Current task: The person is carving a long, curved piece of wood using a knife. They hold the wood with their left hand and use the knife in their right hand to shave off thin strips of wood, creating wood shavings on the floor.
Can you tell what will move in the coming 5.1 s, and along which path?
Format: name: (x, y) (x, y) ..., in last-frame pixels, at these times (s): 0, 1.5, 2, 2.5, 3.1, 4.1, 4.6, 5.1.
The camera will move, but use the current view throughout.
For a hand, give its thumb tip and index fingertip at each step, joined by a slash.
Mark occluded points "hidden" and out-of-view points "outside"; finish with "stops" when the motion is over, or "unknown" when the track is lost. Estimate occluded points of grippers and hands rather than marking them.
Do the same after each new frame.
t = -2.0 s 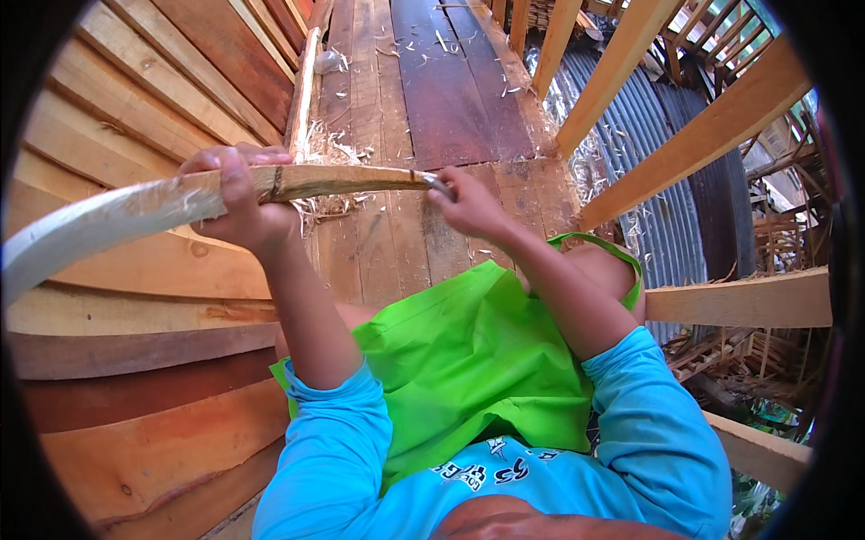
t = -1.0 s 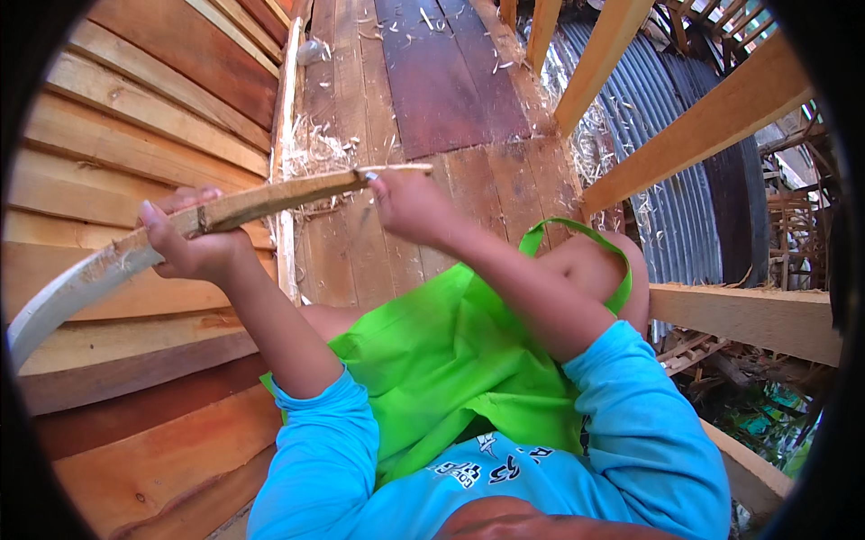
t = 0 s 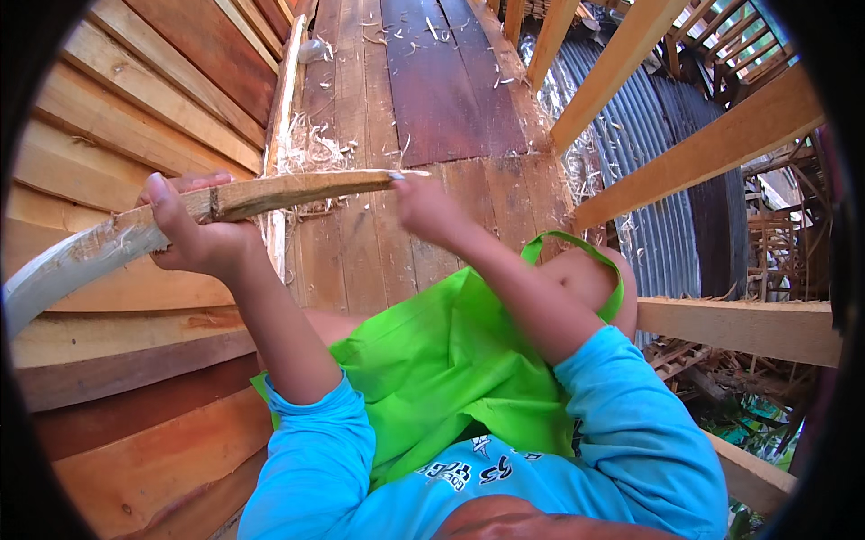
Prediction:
long curved piece of wood: (210, 205) (209, 206) (207, 200) (204, 213) (208, 200) (201, 204) (200, 212) (186, 232)
carving knife: (393, 175) (418, 177) (424, 177) (382, 184) (428, 179) (426, 180) (441, 162) (443, 146)
left hand: (153, 186)/(184, 199) (151, 185)/(184, 195) (151, 180)/(179, 194) (148, 195)/(179, 206) (147, 180)/(179, 192) (164, 179)/(159, 191) (156, 189)/(165, 207) (126, 214)/(144, 224)
right hand: (404, 189)/(414, 199) (414, 187)/(423, 198) (421, 188)/(428, 201) (392, 197)/(398, 212) (429, 197)/(435, 207) (440, 191)/(448, 192) (446, 181)/(456, 169) (436, 165)/(441, 179)

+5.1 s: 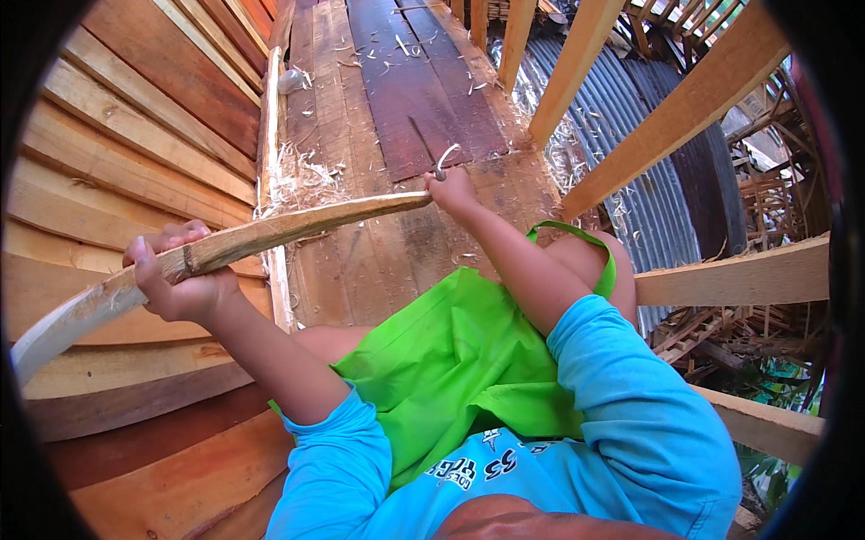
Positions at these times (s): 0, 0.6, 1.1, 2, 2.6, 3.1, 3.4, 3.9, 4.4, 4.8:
long curved piece of wood: (196, 258) (202, 300) (167, 320) (134, 321) (178, 272) (185, 227) (161, 219) (157, 237) (172, 214) (202, 244)
carving knife: (430, 157) (492, 137) (493, 91) (388, 134) (461, 147) (422, 15) (420, 43) (462, 123) (435, 164) (386, 189)
left hand: (138, 245)/(155, 254) (109, 321)/(127, 310) (120, 297)/(113, 305) (127, 275)/(121, 289) (202, 212)/(181, 234) (207, 179)/(199, 194) (196, 174)/(196, 188) (201, 184)/(201, 192) (230, 169)/(220, 177) (172, 219)/(173, 227)
right hand: (426, 175)/(432, 188) (471, 155)/(471, 161) (473, 118)/(482, 129) (390, 154)/(395, 154) (461, 165)/(467, 182) (399, 31)/(404, 45) (402, 70)/(412, 86) (454, 139)/(464, 155) (444, 175)/(450, 175) (405, 206)/(411, 204)

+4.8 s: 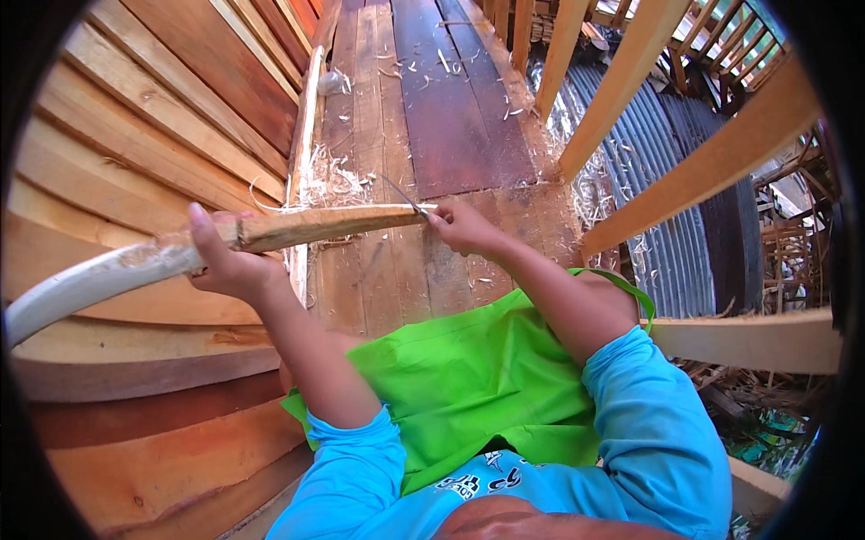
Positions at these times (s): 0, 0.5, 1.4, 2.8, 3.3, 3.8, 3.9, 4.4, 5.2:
long curved piece of wood: (227, 238) (248, 237) (260, 237) (254, 240) (258, 237) (259, 232) (254, 240) stops
carving knife: (412, 204) (409, 201) (395, 200) (408, 195) (420, 191) (429, 191) (398, 198) (411, 196) (408, 196)
left hand: (201, 210)/(201, 217) (228, 207)/(219, 215) (256, 226)/(241, 218) (236, 225)/(237, 228) (239, 223)/(237, 223) (243, 220)/(240, 220) (238, 223)/(237, 224) (239, 222)/(236, 223) (232, 226)/(231, 227)
right hand: (429, 224)/(435, 222) (427, 211)/(435, 220) (409, 209)/(416, 221) (412, 206)/(422, 216) (414, 203)/(422, 214) (422, 200)/(428, 205) (417, 201)/(423, 207) (420, 205)/(426, 208) (420, 207)/(425, 211)

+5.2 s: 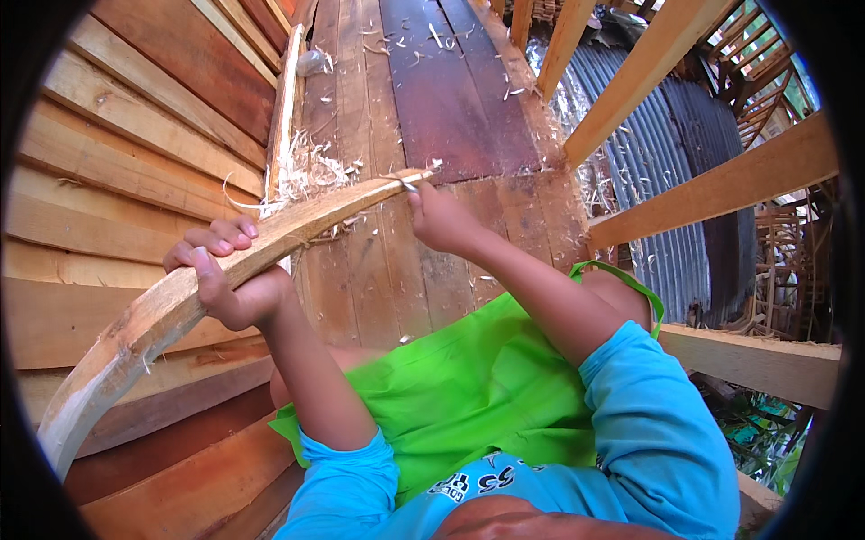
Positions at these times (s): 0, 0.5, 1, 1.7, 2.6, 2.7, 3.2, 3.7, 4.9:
long curved piece of wood: (220, 270) (230, 257) (227, 259) (225, 262) (230, 262) (238, 253) (248, 264) (234, 260) (234, 254)
carving knife: (406, 184) (428, 167) (435, 179) (386, 179) (409, 180) (447, 177) (444, 183) (435, 183) (443, 179)
left hand: (196, 252)/(196, 250) (205, 245)/(204, 247) (204, 244)/(206, 249) (205, 247)/(204, 249) (212, 255)/(206, 249) (217, 248)/(210, 240) (233, 253)/(216, 245) (213, 252)/(205, 245) (231, 229)/(219, 231)
right hand: (420, 196)/(425, 200) (442, 185)/(451, 188) (431, 189)/(439, 193) (415, 192)/(420, 196) (429, 193)/(437, 201) (449, 193)/(457, 201) (452, 190)/(461, 195) (431, 189)/(440, 198) (451, 188)/(463, 195)

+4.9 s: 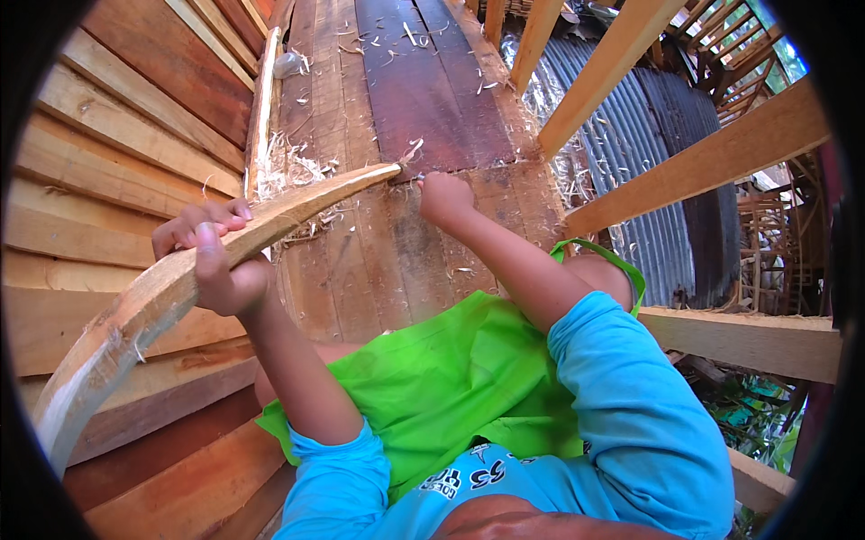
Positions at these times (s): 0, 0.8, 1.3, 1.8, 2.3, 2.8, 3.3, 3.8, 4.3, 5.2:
long curved piece of wood: (210, 258) (190, 267) (191, 269) (191, 276) (180, 302) (177, 322) (179, 337) (182, 335) (178, 333) (169, 279)
carving knife: (412, 178) (365, 195) (393, 199) (436, 159) (445, 210) (416, 244) (428, 283) (412, 268) (394, 275) (339, 194)
left hand: (205, 234)/(195, 237) (170, 253)/(167, 252) (167, 254)/(169, 253) (154, 269)/(158, 265) (124, 313)/(129, 303) (108, 358)/(110, 339) (107, 381)/(104, 355) (107, 386)/(104, 355) (108, 382)/(104, 355) (177, 227)/(176, 244)
right hand: (420, 186)/(433, 193) (384, 210)/(393, 215) (406, 211)/(417, 216) (439, 159)/(451, 166) (442, 204)/(450, 188) (422, 247)/(420, 232) (428, 273)/(434, 239) (412, 273)/(415, 231) (404, 273)/(404, 265) (374, 199)/(379, 230)

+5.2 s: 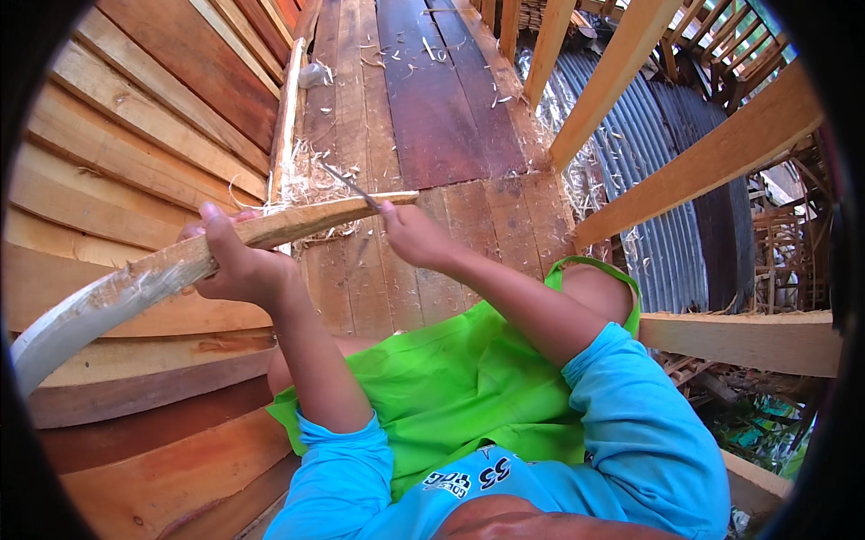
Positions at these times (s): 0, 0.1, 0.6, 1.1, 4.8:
long curved piece of wood: (200, 252) (206, 244) (197, 248) (193, 250) (230, 224)
carving knife: (364, 194) (390, 198) (381, 182) (394, 186) (368, 175)
left hand: (213, 205)/(209, 222) (211, 200)/(210, 216) (196, 204)/(207, 219) (193, 209)/(207, 221) unknown
right hand: (396, 201)/(400, 231) (401, 196)/(401, 229) (394, 198)/(400, 200) (404, 198)/(429, 221) (378, 207)/(381, 193)

